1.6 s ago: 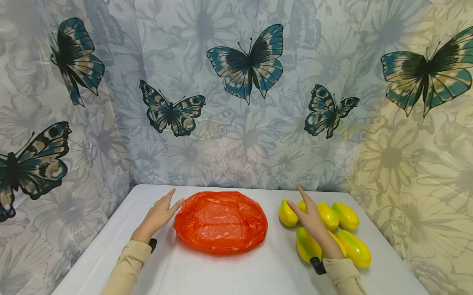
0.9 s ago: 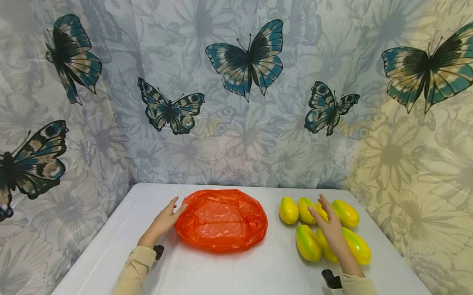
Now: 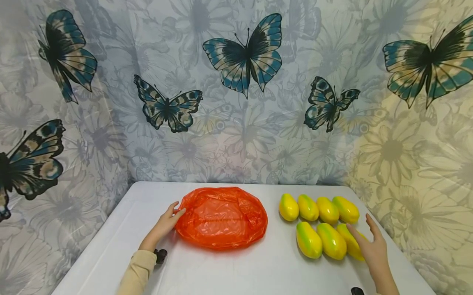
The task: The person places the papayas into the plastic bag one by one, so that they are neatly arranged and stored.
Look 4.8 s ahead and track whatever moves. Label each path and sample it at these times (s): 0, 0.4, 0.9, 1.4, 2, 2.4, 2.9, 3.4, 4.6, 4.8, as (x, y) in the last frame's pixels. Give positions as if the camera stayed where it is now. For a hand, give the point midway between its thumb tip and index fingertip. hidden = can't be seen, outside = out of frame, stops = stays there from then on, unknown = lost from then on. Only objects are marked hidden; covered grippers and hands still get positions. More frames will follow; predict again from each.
yellow-green papaya: (353, 242) (353, 242) (354, 240) (354, 240) (358, 237) (359, 233) (358, 230) (353, 225) (323, 207) (316, 204)
right hand: (367, 219) (367, 224) (364, 230) (364, 230) (368, 227) (369, 223) (368, 221) (363, 217) (332, 199) (325, 197)

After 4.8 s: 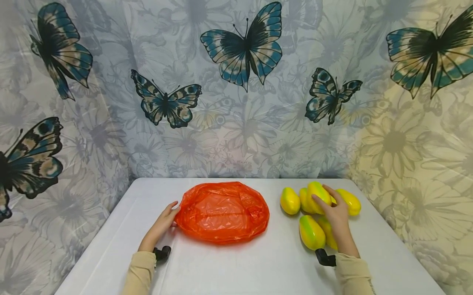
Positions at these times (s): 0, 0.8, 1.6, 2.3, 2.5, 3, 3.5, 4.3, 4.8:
yellow-green papaya: (319, 197) (296, 193) (273, 190) (256, 190) (251, 191) (241, 193) (232, 195) (217, 196) (207, 199)
right hand: (327, 190) (303, 185) (279, 185) (262, 184) (256, 185) (245, 186) (236, 189) (221, 189) (210, 192)

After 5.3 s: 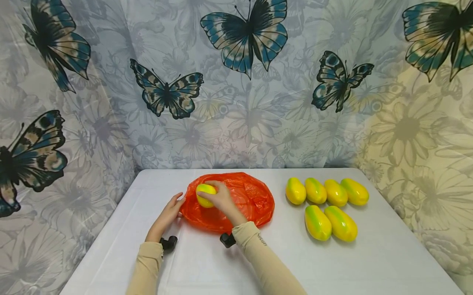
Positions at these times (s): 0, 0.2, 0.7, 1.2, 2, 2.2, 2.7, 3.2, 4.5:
yellow-green papaya: (206, 195) (204, 198) (202, 203) (202, 206) stops
right hand: (207, 188) (205, 190) (202, 196) (202, 199) (202, 200) (202, 199) (206, 195) (213, 191) (244, 181)

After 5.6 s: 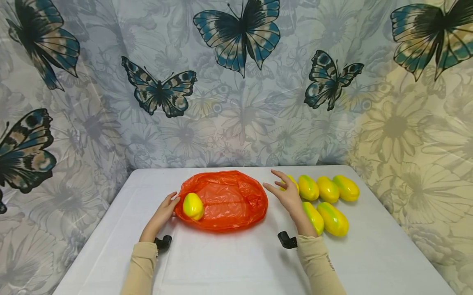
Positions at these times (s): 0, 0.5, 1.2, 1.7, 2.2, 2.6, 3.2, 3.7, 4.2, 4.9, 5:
right hand: (274, 178) (293, 179) (319, 185) (333, 191) (342, 197) (342, 202) (338, 205) (336, 207) (337, 209) (342, 206) (343, 205)

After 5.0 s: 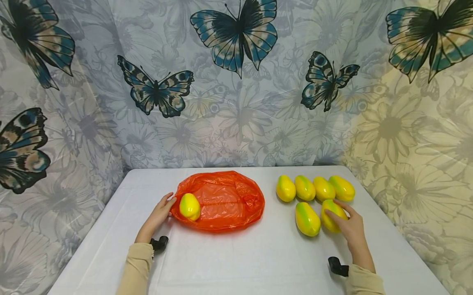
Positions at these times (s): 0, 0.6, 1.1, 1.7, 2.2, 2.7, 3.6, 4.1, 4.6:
yellow-green papaya: (334, 216) (333, 206) (323, 198) (303, 192) (287, 186) (270, 182) (242, 180) (229, 182) (219, 183)
right hand: (339, 205) (338, 196) (329, 188) (309, 180) (293, 175) (275, 170) (245, 170) (231, 171) (220, 173)

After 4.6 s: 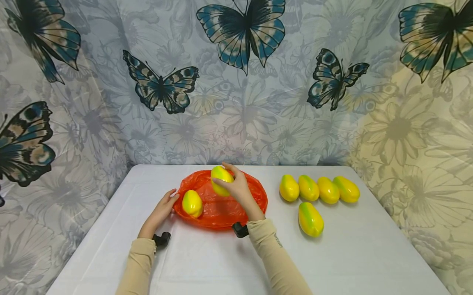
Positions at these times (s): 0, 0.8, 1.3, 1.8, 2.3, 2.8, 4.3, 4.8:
yellow-green papaya: (222, 181) (213, 186) (210, 191) (209, 196) (209, 196) (210, 199) (210, 203) (210, 203)
right hand: (224, 171) (214, 177) (210, 181) (210, 186) (211, 186) (212, 189) (221, 183) (231, 179)

